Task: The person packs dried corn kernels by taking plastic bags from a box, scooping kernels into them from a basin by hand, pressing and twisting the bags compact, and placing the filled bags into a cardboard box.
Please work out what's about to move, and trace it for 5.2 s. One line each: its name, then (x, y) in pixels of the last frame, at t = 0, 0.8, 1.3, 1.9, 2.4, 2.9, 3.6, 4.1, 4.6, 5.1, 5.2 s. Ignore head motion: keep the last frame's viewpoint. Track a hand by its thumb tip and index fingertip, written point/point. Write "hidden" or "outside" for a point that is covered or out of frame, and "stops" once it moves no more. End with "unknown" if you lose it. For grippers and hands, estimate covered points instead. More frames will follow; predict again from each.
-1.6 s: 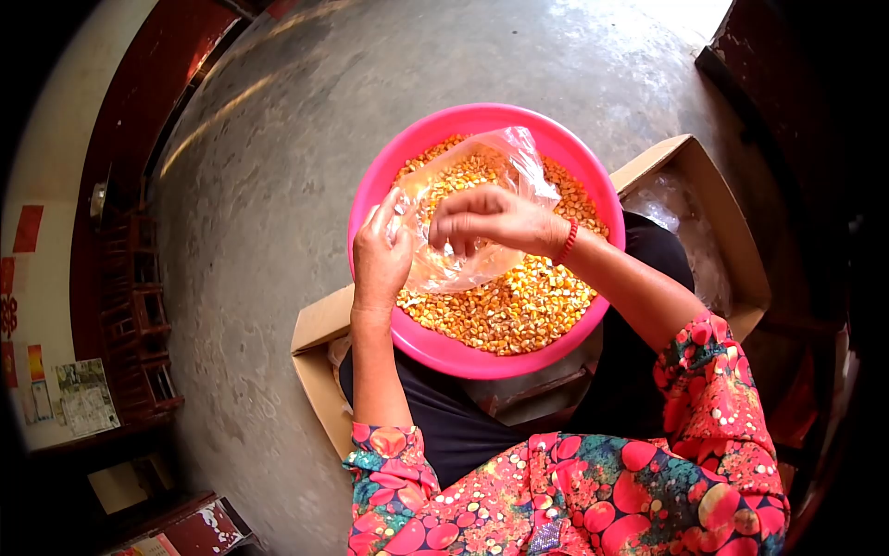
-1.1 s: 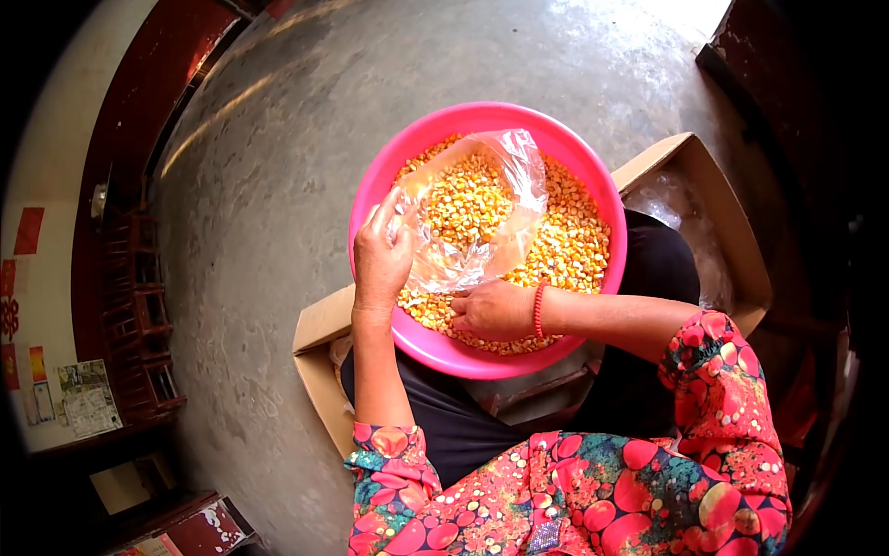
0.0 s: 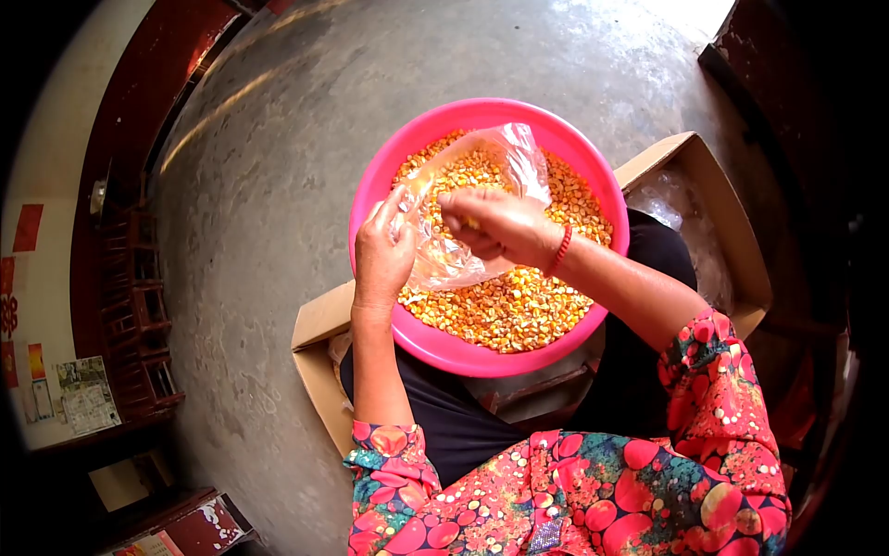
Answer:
clear plastic bag of corn kernels: (469, 195) (471, 204) (469, 203) (471, 204) (467, 211) (469, 205) (471, 204) (470, 202) (461, 221) (455, 207) (454, 209)
left hand: (402, 223)/(402, 190) (401, 225)/(400, 188) (398, 222)/(398, 187) (402, 224)/(401, 189) (406, 224)/(405, 192) (400, 225)/(399, 190) (396, 224)/(396, 187) (390, 224)/(391, 183) (391, 221)/(392, 181) (385, 221)/(381, 184) (385, 221)/(380, 185)
right hand: (443, 200)/(459, 226) (467, 343)/(469, 343) (480, 326)/(483, 319) (440, 320)/(462, 336) (471, 142)/(468, 164) (443, 318)/(467, 320) (468, 334)/(479, 324) (433, 257)/(437, 278) (441, 176)/(427, 183) (498, 293)/(492, 294) (501, 296)/(497, 294)

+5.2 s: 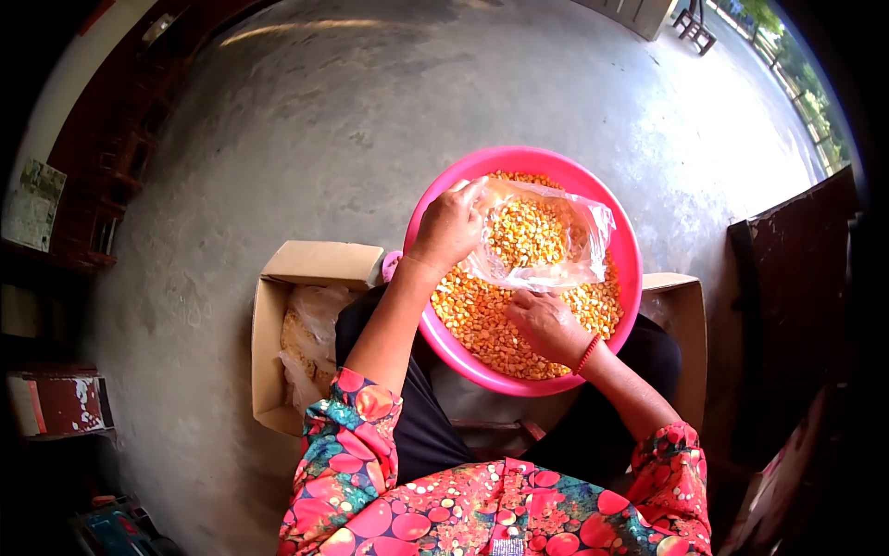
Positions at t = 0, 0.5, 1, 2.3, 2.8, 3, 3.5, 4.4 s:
left hand: (470, 208)/(484, 178) (474, 207)/(483, 179) (483, 204)/(491, 178) (481, 201)/(489, 177) (485, 210)/(491, 186) (489, 205)/(493, 182) (480, 210)/(494, 181) (478, 209)/(491, 180)
right hand: (521, 324)/(518, 320) (516, 304)/(521, 321) (556, 191)/(548, 204) (499, 341)/(508, 334) (495, 321)/(495, 332) (489, 322)/(487, 335) (568, 183)/(557, 191) (492, 331)/(492, 325)

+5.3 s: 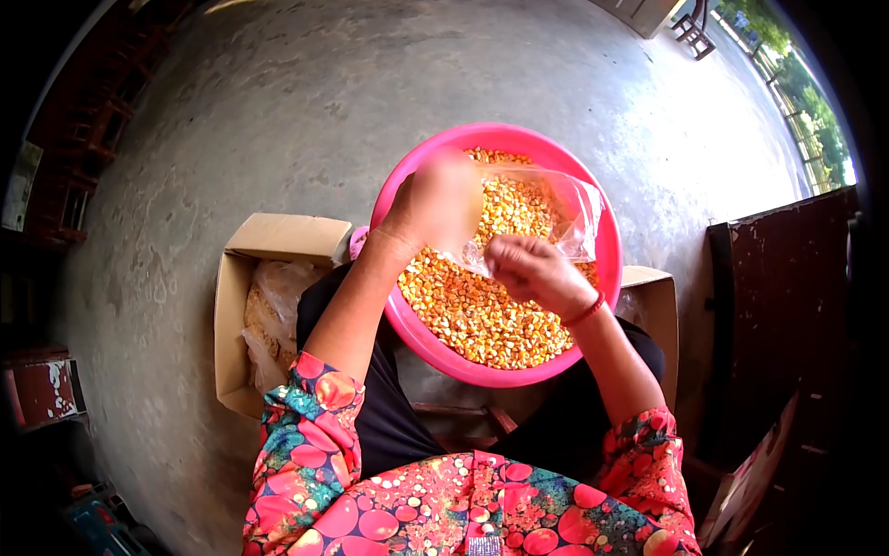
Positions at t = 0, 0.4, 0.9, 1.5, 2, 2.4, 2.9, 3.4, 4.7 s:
clear plastic bag of corn kernels: (520, 215) (514, 217) (517, 210) (518, 211) (518, 210) (503, 221) (512, 212) (512, 212) (499, 217)
right hand: (496, 244)/(495, 270) (562, 161)/(547, 155) (479, 300)/(462, 300) (454, 330)/(461, 325) (471, 282)/(472, 302) (510, 182)/(496, 177) (464, 317)/(455, 319) (454, 334)/(457, 327) (519, 173)/(498, 163)

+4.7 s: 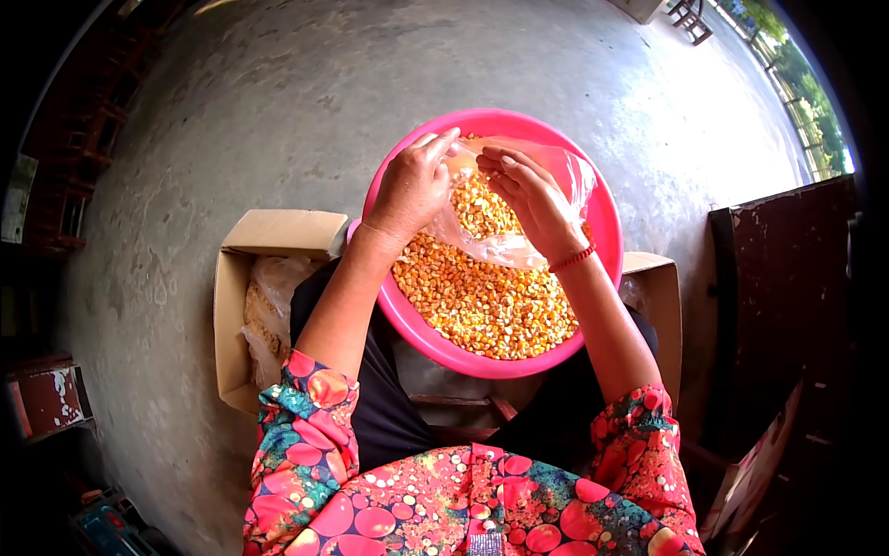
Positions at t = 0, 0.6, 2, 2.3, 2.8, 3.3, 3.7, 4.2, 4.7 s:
right hand: (510, 159)/(490, 149) (458, 300)/(449, 289) (525, 153)/(502, 147) (524, 150)/(500, 145) (457, 313)/(445, 298) (456, 309)/(460, 308) (462, 269)/(466, 296) (542, 148)/(521, 139) (520, 165)/(513, 153)

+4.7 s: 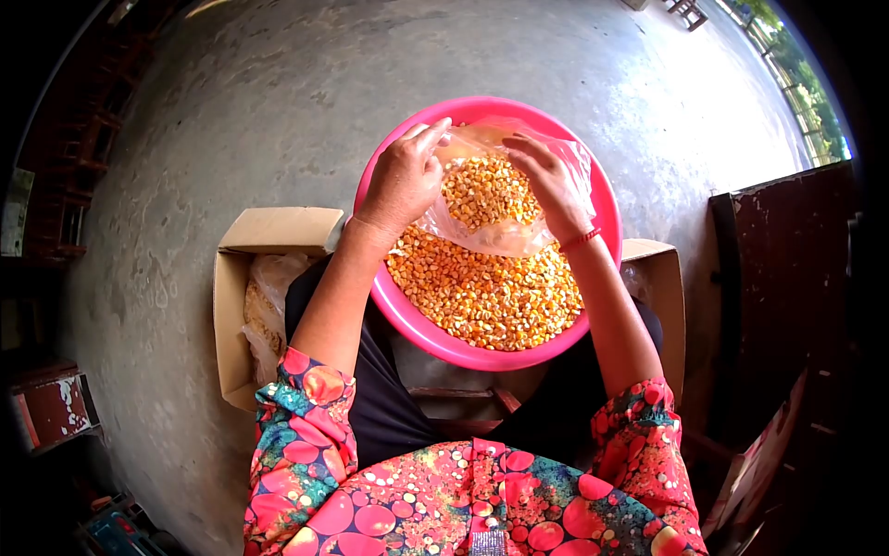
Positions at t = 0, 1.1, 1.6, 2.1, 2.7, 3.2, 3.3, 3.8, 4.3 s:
right hand: (512, 153)/(505, 141) (447, 318)/(462, 311) (449, 268)/(459, 297) (528, 140)/(508, 131) (472, 285)/(459, 284) (449, 316)/(458, 313) (450, 320)/(459, 316) (454, 300)/(462, 316) (540, 146)/(522, 137)

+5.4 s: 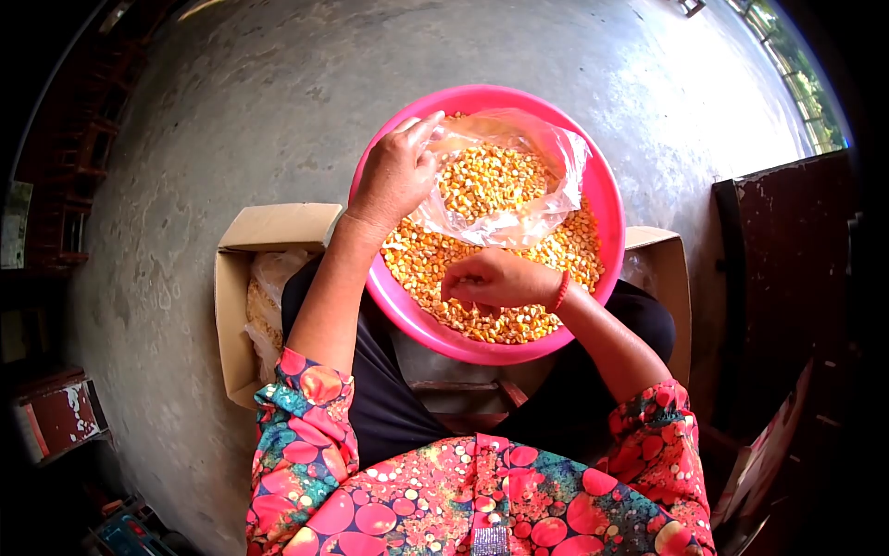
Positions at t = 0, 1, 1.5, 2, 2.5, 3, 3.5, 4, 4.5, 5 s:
clear plastic bag of corn kernels: (496, 178) (494, 179) (501, 183) (514, 159) (508, 161) (513, 167) (518, 173) (514, 171) (507, 156) (509, 167)
left hand: (422, 151)/(439, 116) (420, 152)/(438, 112) (422, 150)/(424, 153) (420, 86)/(441, 57) (438, 105)/(434, 50) (469, 165)/(484, 96) (474, 201)/(504, 127) (502, 223)/(503, 124) (515, 232)/(519, 150) (515, 212)/(499, 118)
right hand: (454, 293)/(453, 293) (559, 161)/(559, 120) (601, 152)/(588, 130) (647, 127)/(644, 89) (636, 139)/(626, 97) (513, 242)/(502, 238) (458, 296)/(460, 288) (455, 275)/(459, 291) (501, 171)/(490, 194) (554, 129)/(532, 121)

